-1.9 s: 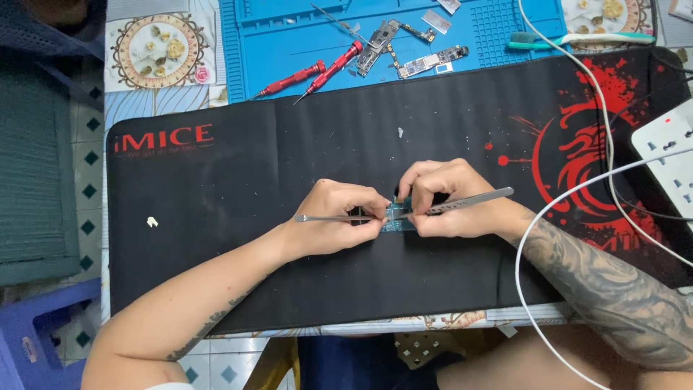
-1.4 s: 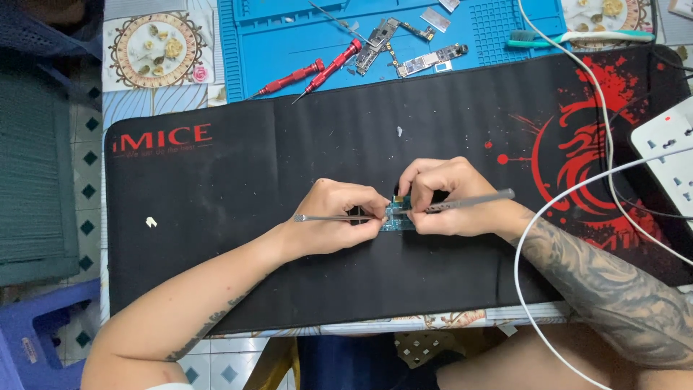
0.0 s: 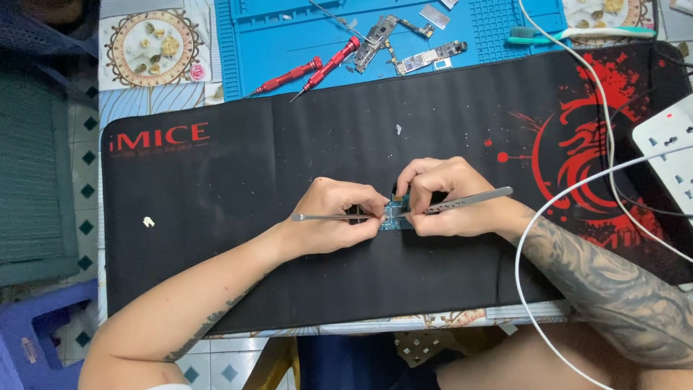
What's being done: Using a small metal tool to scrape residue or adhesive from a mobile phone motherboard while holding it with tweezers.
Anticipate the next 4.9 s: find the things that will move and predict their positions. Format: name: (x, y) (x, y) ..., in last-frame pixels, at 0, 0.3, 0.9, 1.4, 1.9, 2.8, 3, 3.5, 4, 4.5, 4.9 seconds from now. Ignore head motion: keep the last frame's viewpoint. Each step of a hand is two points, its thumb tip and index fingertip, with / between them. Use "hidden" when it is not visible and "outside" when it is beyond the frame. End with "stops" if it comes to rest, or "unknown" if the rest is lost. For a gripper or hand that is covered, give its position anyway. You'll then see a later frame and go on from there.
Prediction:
perforated metal tweezers: (457, 203) (456, 202) (456, 204) (455, 202) (459, 180) (470, 190) (467, 190) (459, 203) stops
right hand: (409, 215)/(419, 219) (409, 214)/(419, 218) (410, 214)/(419, 220) (410, 215)/(418, 220) (412, 184)/(412, 179) (410, 198)/(421, 199) (408, 203)/(419, 205) (407, 212)/(416, 215) (405, 216)/(415, 220) stops

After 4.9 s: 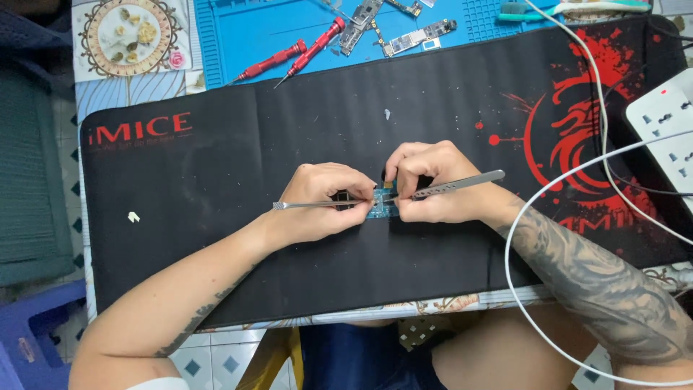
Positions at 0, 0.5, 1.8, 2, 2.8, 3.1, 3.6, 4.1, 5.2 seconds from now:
perforated metal tweezers: (446, 187) (447, 188) (446, 191) (447, 191) (447, 199) (444, 207) stops

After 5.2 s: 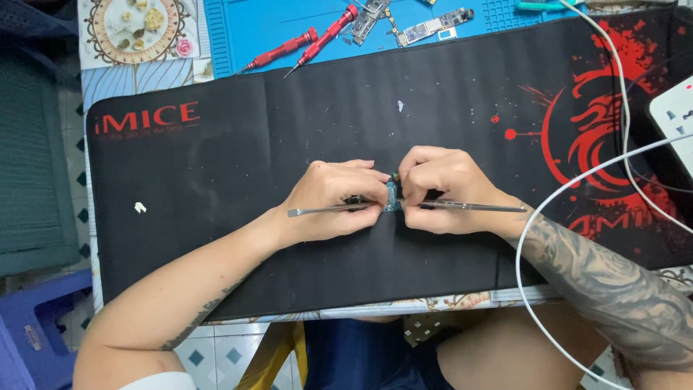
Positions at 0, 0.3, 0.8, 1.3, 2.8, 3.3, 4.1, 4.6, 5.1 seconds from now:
perforated metal tweezers: (462, 206) (460, 205) (459, 211) (458, 207) (460, 219) (456, 223) (459, 219) (454, 226) (481, 199)
right hand: (404, 200)/(418, 212) (398, 200)/(418, 211) (396, 201)/(419, 213) (395, 198)/(420, 210) (391, 196)/(427, 209) (388, 203)/(420, 216) (392, 197)/(423, 211) (392, 205)/(420, 217) (426, 153)/(443, 175)

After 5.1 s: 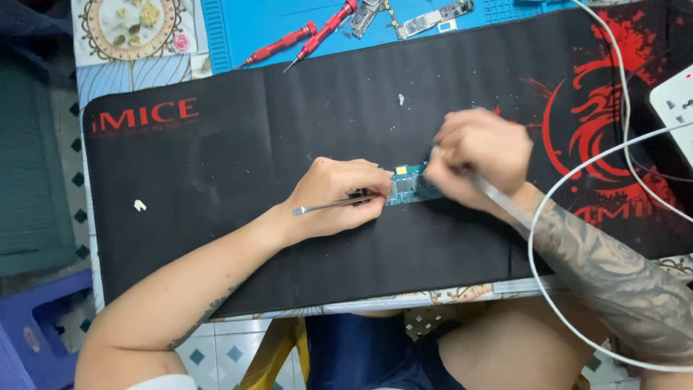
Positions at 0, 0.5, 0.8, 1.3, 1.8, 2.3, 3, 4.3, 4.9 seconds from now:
teal phone motherboard: (398, 188) (397, 184) (397, 182) (398, 179) (408, 180) (394, 188) (399, 218) stops
perforated metal tweezers: (485, 190) (484, 154) (474, 154) (482, 148) (497, 135) (453, 149) (443, 177) (463, 154) (447, 186)
thin metal scraper tool: (339, 203) (330, 189) (331, 198) (329, 196) (341, 203) (340, 207) (337, 199) stops
left hand: (379, 193)/(389, 199) (378, 186)/(389, 189) (377, 185)/(387, 191) (383, 181)/(380, 188) (396, 186)/(393, 185) (386, 186)/(400, 184) stops
right hand: (428, 144)/(446, 166) (429, 124)/(429, 119) (417, 133)/(418, 128) (420, 128)/(424, 127) (430, 122)/(448, 126) (412, 182)/(406, 130) (410, 199)/(398, 165) (424, 141)/(414, 143) (404, 201)/(400, 176)

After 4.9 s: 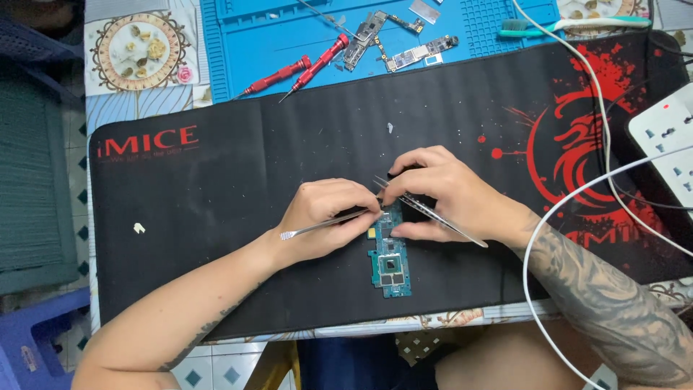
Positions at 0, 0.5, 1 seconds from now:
right hand: (392, 227)/(389, 203) (392, 223)/(389, 203) (395, 197)/(387, 188)

